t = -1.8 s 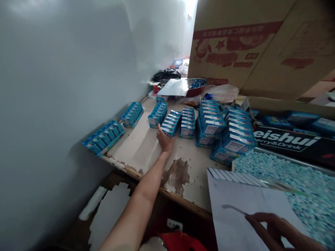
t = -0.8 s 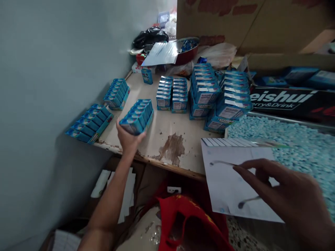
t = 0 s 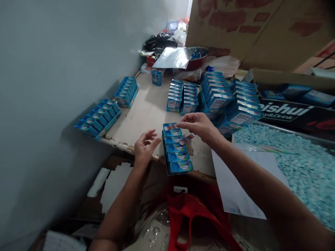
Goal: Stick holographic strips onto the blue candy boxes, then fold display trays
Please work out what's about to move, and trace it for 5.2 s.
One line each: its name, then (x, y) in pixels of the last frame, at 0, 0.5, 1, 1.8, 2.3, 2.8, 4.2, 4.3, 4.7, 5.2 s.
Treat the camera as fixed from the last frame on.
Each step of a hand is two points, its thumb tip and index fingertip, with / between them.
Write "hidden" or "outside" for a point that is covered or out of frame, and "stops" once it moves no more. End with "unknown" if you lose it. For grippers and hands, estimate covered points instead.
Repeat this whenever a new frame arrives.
mostly used white sticker sheet: (249, 181) (249, 181) (249, 181) (249, 181) (249, 181) (249, 181) (249, 181) (241, 175) (242, 175) (239, 171)
holographic strip: (187, 139) (179, 137) (175, 136) (176, 136) (178, 127) (168, 127) hidden hidden (171, 129) (171, 129)
left hand: (159, 139)/(154, 132) (163, 126)/(160, 130) (162, 123)/(158, 128) (163, 127)/(159, 134) (175, 130)/(172, 130) (164, 127)/(159, 133) (190, 120)/(185, 120) (217, 128)/(212, 124) (252, 141)/(240, 142) (249, 138)/(239, 140)
right hand: (175, 124)/(181, 127) (168, 122)/(176, 125) (169, 125)/(174, 127) (172, 122)/(181, 123) (175, 108)/(184, 114) (172, 125)/(180, 119) (213, 142)/(212, 144) (235, 145)/(233, 142) (248, 157)/(237, 155) (260, 138)/(252, 129)

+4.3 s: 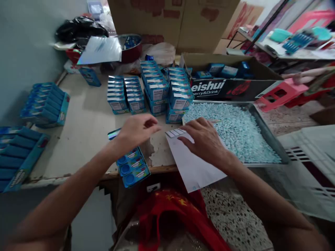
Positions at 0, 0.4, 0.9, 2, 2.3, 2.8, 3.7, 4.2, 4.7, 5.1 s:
mostly used white sticker sheet: (195, 159) (196, 157) (192, 156) (185, 153) stops
holographic strip: hidden hidden hidden (195, 134) (182, 141) (120, 153) stops
holographic strip: hidden hidden hidden hidden (210, 165) (141, 168) hidden hidden (119, 160) (120, 165)
left hand: (158, 127)/(154, 125) (194, 126)/(186, 130) (190, 125)/(184, 130) (186, 121)/(184, 132) (180, 144)/(172, 145) (115, 156)/(112, 161) (116, 157)/(115, 162) (129, 168)/(118, 158) (116, 165)/(114, 168) (115, 169)/(112, 174)
right hand: (179, 138)/(178, 134) (194, 142)/(187, 143) (196, 123)/(190, 117) (204, 131)/(204, 133) (191, 137)/(193, 139) (128, 146)/(135, 150) (128, 148)/(134, 146) (114, 128)/(131, 132) (119, 153)/(132, 136) (127, 158)/(131, 147)

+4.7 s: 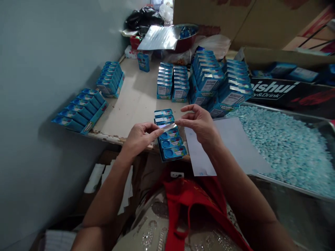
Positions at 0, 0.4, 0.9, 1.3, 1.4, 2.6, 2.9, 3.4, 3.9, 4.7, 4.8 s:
mostly used white sticker sheet: (222, 146) (222, 146) (222, 146) (222, 146) (222, 146) (218, 147) (220, 146) (219, 149) (212, 150) (224, 151) (224, 151)
holographic strip: (169, 128) (163, 135) (164, 136) (163, 132) (162, 132) hidden hidden hidden hidden hidden hidden
holographic strip: hidden hidden hidden hidden hidden hidden hidden (265, 116) (303, 128) (231, 141) (212, 141)
holographic strip: hidden hidden hidden hidden hidden hidden hidden hidden (300, 164) (241, 161) (220, 164)
left hand: (166, 131)/(161, 134) (160, 136)/(154, 140) (161, 138)/(156, 142) (162, 135)/(155, 139) (163, 135)/(153, 138) (242, 115)/(238, 115) (248, 113)/(244, 115) (247, 116)/(242, 118) (237, 117)/(238, 113) (217, 142)/(205, 140) (201, 144)/(190, 142)
right hand: (173, 121)/(182, 112) (170, 131)/(175, 123) (170, 133)/(173, 124) (171, 129)/(176, 122) (171, 128)/(173, 122) (265, 133)/(255, 122) (273, 112)/(263, 108) (254, 128)/(247, 119) (297, 133)/(295, 139) (231, 135)/(228, 140) (213, 136)/(213, 142)

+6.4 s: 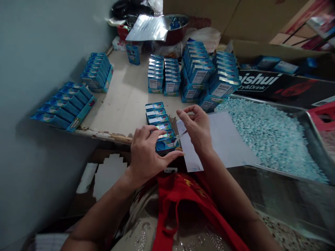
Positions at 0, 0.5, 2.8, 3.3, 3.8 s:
tray of blue candy boxes: (161, 128) (161, 128) (171, 64) (174, 59) (174, 59)
tray of blue candy boxes: (97, 72) (97, 72) (97, 72) (107, 77) (118, 82)
holographic strip: (180, 137) (168, 139) hidden hidden hidden
left hand: (178, 149)/(164, 135) (162, 144)/(157, 149) (145, 62)/(139, 58) unknown
right hand: (177, 109)/(184, 116) (174, 135)/(183, 126) (169, 51)/(178, 39) (230, 84)/(232, 79) (233, 109)/(237, 97)

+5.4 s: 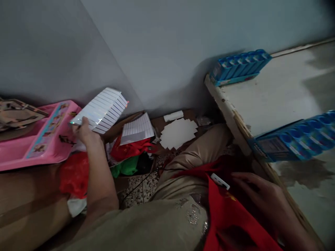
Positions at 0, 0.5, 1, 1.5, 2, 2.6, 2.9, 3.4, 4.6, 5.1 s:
full holographic sticker sheet: hidden hidden (127, 124) (238, 140) hidden outside outside outside (330, 201) (330, 201)
right hand: (238, 180)/(232, 176) (227, 182)/(223, 179) (229, 172)/(223, 168) (265, 185)/(252, 171) unknown

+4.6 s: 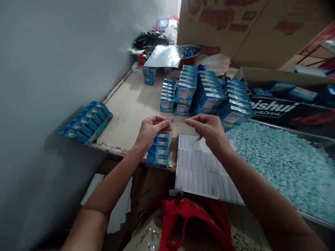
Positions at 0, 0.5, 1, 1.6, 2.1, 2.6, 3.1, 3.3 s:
holographic strip: (178, 121) (157, 118) stops
holographic strip: (199, 138) (173, 128) (166, 133) (167, 127) (169, 121) (168, 121) (156, 122) (154, 126)
left hand: (172, 121)/(167, 122) (154, 116)/(150, 118) (150, 119)/(148, 120) (153, 122)/(150, 125) (162, 127)/(156, 121) (162, 124)/(161, 125) (151, 122)/(148, 125) (149, 125)/(146, 127)
right hand: (185, 120)/(187, 124) (163, 116)/(167, 121) (160, 120)/(164, 123) unknown

